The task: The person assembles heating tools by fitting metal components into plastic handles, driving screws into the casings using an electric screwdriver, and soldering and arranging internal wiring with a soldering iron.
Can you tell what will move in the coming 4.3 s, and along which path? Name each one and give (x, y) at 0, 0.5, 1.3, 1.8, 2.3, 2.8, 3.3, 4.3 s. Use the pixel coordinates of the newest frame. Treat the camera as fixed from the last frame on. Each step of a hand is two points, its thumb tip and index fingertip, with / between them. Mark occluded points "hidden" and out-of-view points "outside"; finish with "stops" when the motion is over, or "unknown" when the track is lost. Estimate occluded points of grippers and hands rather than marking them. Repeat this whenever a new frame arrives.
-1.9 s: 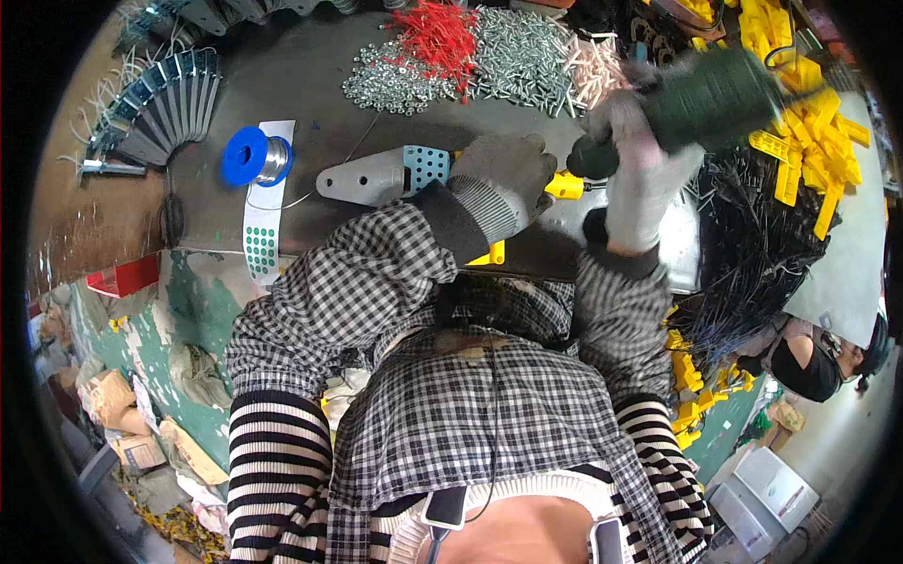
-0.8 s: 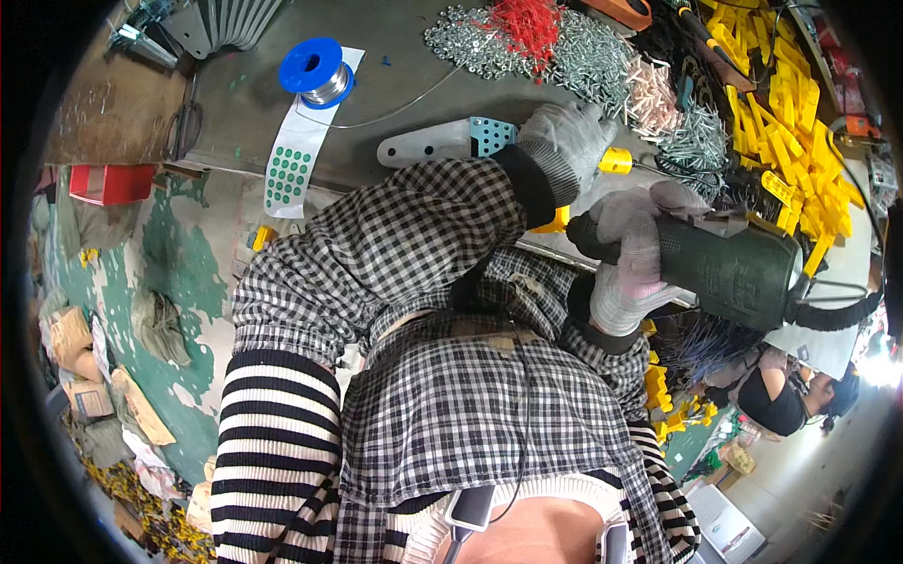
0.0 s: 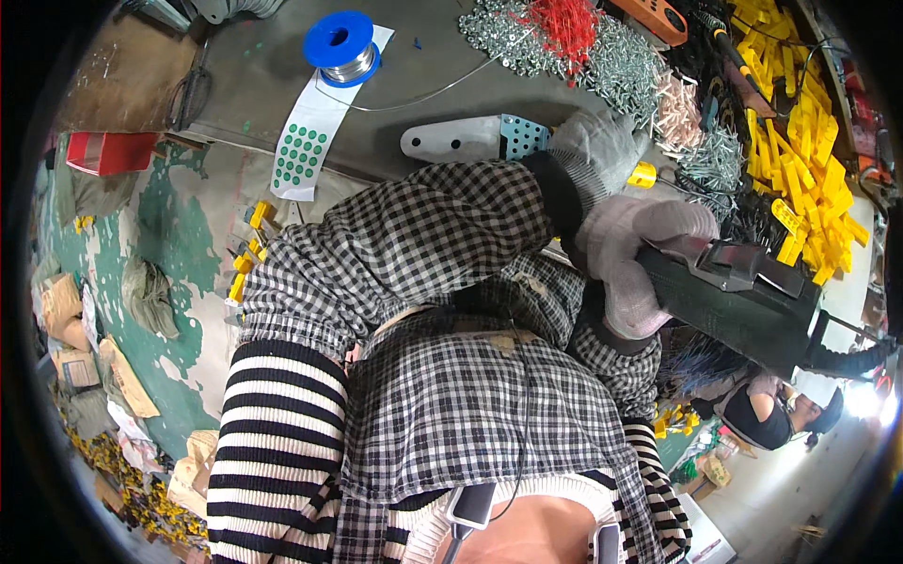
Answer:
dark green electric screwdriver: (713, 289) (701, 289) (788, 183) (804, 209) (720, 199) (693, 183) (684, 182) (762, 179)
assembled heating tool with yellow handle: (539, 144) (544, 149) (566, 200) (571, 168) (535, 166) (527, 167) (530, 159) (543, 162)
left hand: (615, 180)/(621, 140) (623, 181)/(629, 143) (631, 269)/(636, 252) (607, 285)/(638, 232) (440, 143)/(468, 109) (439, 139)/(458, 112) (443, 133)/(459, 106) (450, 144)/(465, 115)
right hand: (620, 263)/(650, 198) (606, 281)/(641, 234) (716, 182)/(719, 127) (805, 221)/(791, 132) (763, 196)/(747, 178) (730, 172)/(714, 158) (718, 165)/(705, 162) (739, 194)/(768, 195)

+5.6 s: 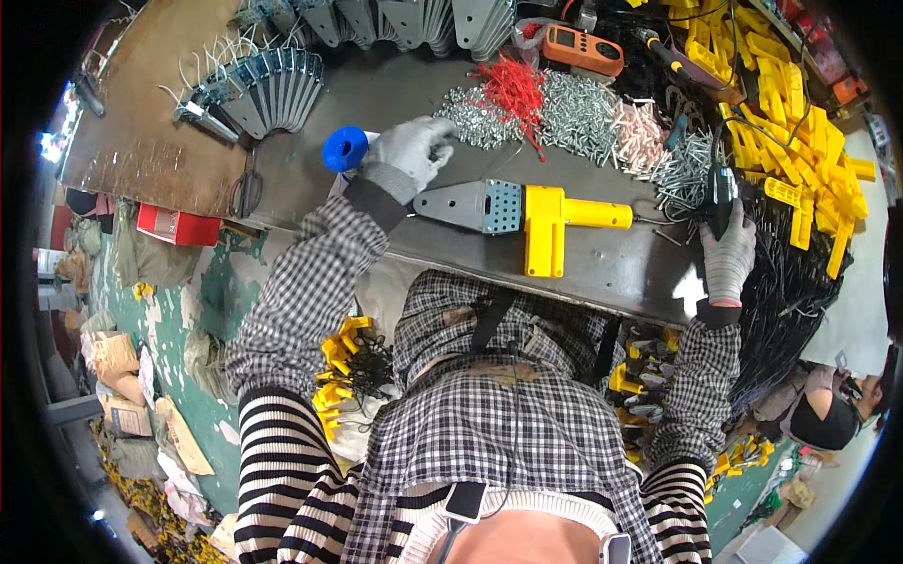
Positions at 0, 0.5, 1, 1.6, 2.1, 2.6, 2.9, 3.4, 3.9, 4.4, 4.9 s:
dark green electric screwdriver: (721, 197) (793, 237) (717, 216) (678, 201) (668, 197) stops
left hand: (453, 162)/(458, 139) (468, 160)/(470, 156) (464, 169)/(465, 165) (489, 190)/(489, 182) (502, 202)/(505, 193) (497, 201)/(502, 189) (469, 160)/(477, 155) (480, 161)/(478, 156) (502, 203)/(502, 191) (503, 206)/(504, 192) (512, 227)/(509, 194)
right hand: (714, 229)/(742, 203) (779, 235)/(798, 221) (746, 204)/(732, 177) (703, 178)/(688, 169) (686, 173)/(675, 166) (688, 174)/(674, 165) (689, 175)/(674, 165) (690, 176)/(675, 164) (690, 175)/(675, 166) (690, 178)/(677, 170) (689, 180)/(678, 174)

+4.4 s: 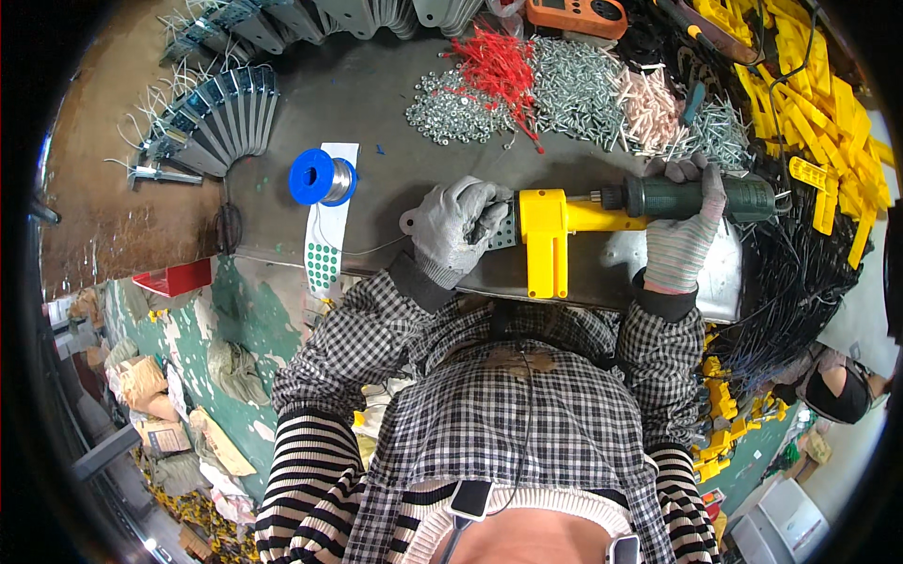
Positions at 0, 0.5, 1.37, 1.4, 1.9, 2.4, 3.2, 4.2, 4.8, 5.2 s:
dark green electric screwdriver: (687, 199) (688, 199) (711, 237) (710, 238) (690, 234) (691, 237) (689, 238) (688, 241) stops
left hand: (499, 209)/(498, 194) (512, 230)/(505, 196) (497, 146)/(493, 143) (495, 146)/(493, 143) (491, 231)/(493, 219) (495, 234)/(497, 223) (502, 235)/(499, 222) (499, 233)/(498, 221) (497, 234)/(499, 221) (497, 247)/(502, 220)
right hand: (715, 173)/(699, 160) (714, 176)/(700, 165) (748, 220)/(734, 197) (746, 221)/(733, 198) (728, 219)/(712, 196) (728, 219)/(710, 194) (730, 223)/(712, 198) (727, 224)/(711, 205) (726, 228)/(711, 212) unknown

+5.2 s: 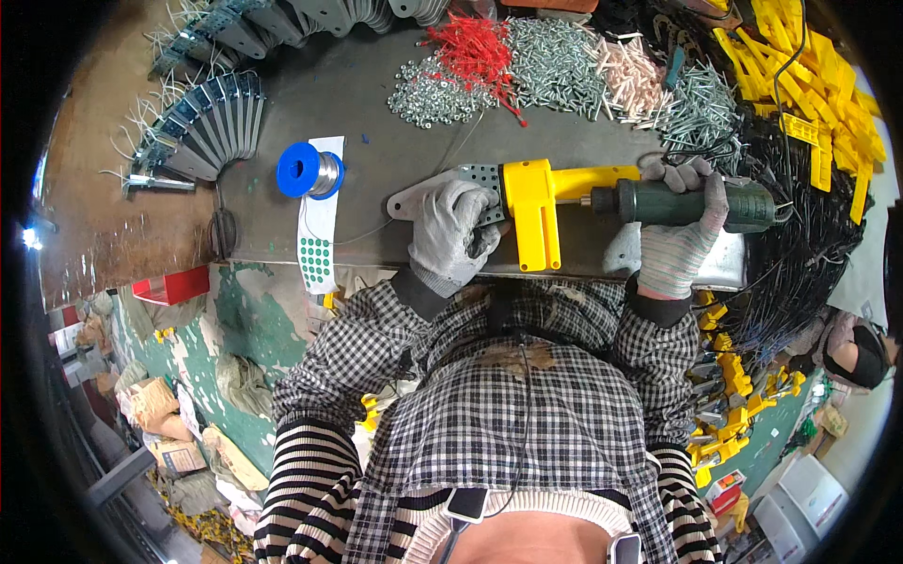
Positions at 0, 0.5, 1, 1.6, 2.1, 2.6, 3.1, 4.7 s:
dark green electric screwdriver: (693, 208) (705, 211) hidden (802, 169) stops
assembled heating tool with yellow handle: (505, 189) (500, 189) (492, 175) (498, 178) (458, 178) (458, 178) (458, 178) (417, 204)
left hand: (489, 228)/(490, 199) (471, 231)/(486, 201) (468, 219)/(472, 190) (458, 216)/(466, 193) (407, 225)/(386, 194) (303, 282)/(318, 265) (328, 278)/(324, 267) (448, 156)/(420, 107)

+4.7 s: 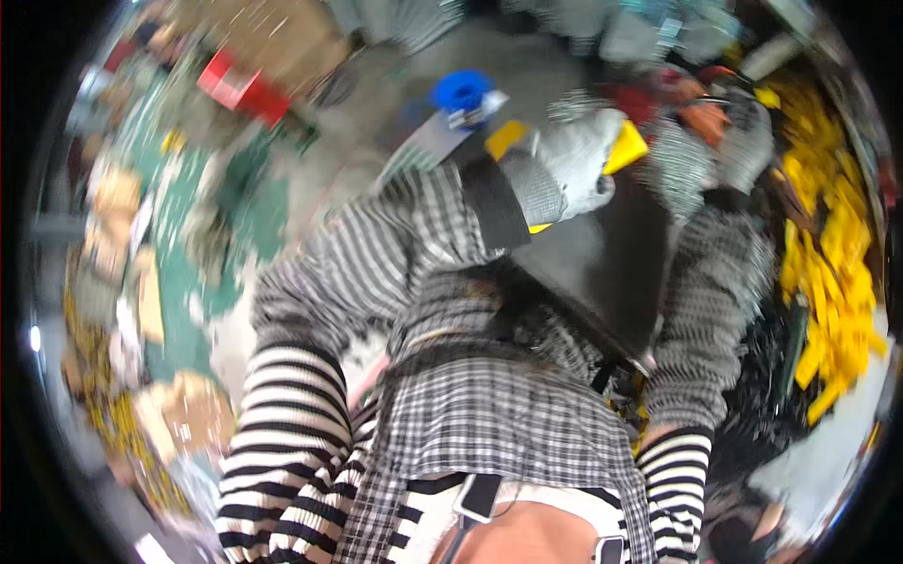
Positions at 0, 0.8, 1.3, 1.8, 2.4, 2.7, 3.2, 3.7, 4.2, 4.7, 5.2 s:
metal heating plate with white wires: hidden hidden (660, 110) (604, 243) (617, 246) (614, 252) (599, 251) (622, 250) stops
yellow plastic handle: hidden hidden hidden hidden hidden hidden hidden hidden (846, 379) (844, 399) (756, 298)
long silver screw: (707, 318) (707, 318) (707, 318) (707, 318) (707, 318) (707, 318) (707, 318) hidden hidden hidden (795, 339)
left hand: (599, 177)/(608, 132) (658, 89)/(654, 56) (685, 129)/(669, 141) (628, 282)/(655, 252) (664, 285)/(655, 279) (613, 280)/(655, 239) (627, 290)/(656, 251) (657, 290)/(679, 242) (801, 353)/(816, 347) (850, 381)/(856, 380) (737, 297)/(741, 277)
right hand: (738, 101)/(735, 90) (462, 297)/(447, 270) (770, 263)/(777, 253) (774, 249)/(781, 252) (673, 311)/(674, 312) (642, 297)/(655, 291) (654, 305)/(658, 285) (709, 339)/(716, 330) (706, 322)/(708, 322) (706, 328)/(712, 326) (791, 340)/(790, 329)

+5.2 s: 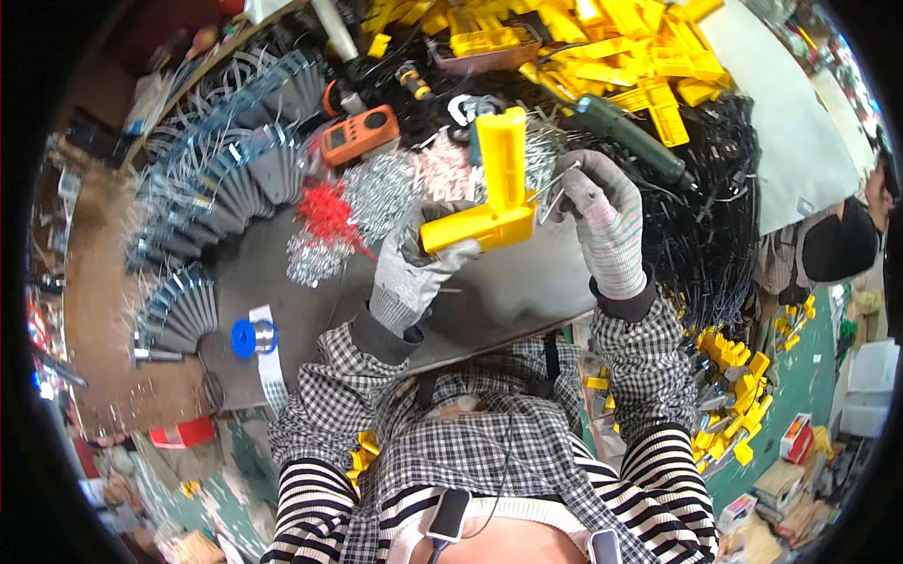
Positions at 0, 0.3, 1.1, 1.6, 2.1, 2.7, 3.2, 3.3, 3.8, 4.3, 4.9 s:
metal heating plate with white wires: (398, 309) (398, 309) (398, 309) (398, 309) (398, 309) (398, 309) (398, 313) (398, 318) (396, 327) (394, 329) (384, 331)
yellow plastic handle: (498, 202) (449, 239) (408, 227) (414, 228) (426, 281) (451, 250) (450, 274) (454, 278) (457, 288) (449, 291) (449, 302)
long silver screw: (562, 173) hidden hidden (405, 225) hidden hidden hidden hidden hidden hidden hidden
left hand: (470, 237)/(463, 215) (414, 294)/(393, 251) (404, 268)/(385, 250) (396, 258)/(382, 244) (397, 262)/(399, 251) (434, 308)/(387, 239) (444, 320)/(418, 271) (445, 328)/(419, 279) (446, 335)/(420, 287) (445, 336)/(419, 286) (449, 329)/(443, 281)
right hand: (568, 175)/(558, 167) (504, 217)/(497, 200) (427, 237)/(424, 221) (469, 200)/(416, 182) (459, 243)/(433, 222) (492, 253)/(470, 232) (491, 282)/(465, 256) (494, 290)/(468, 261) (498, 304)/(474, 271) (482, 311)/(466, 283) (593, 151)/(592, 116)

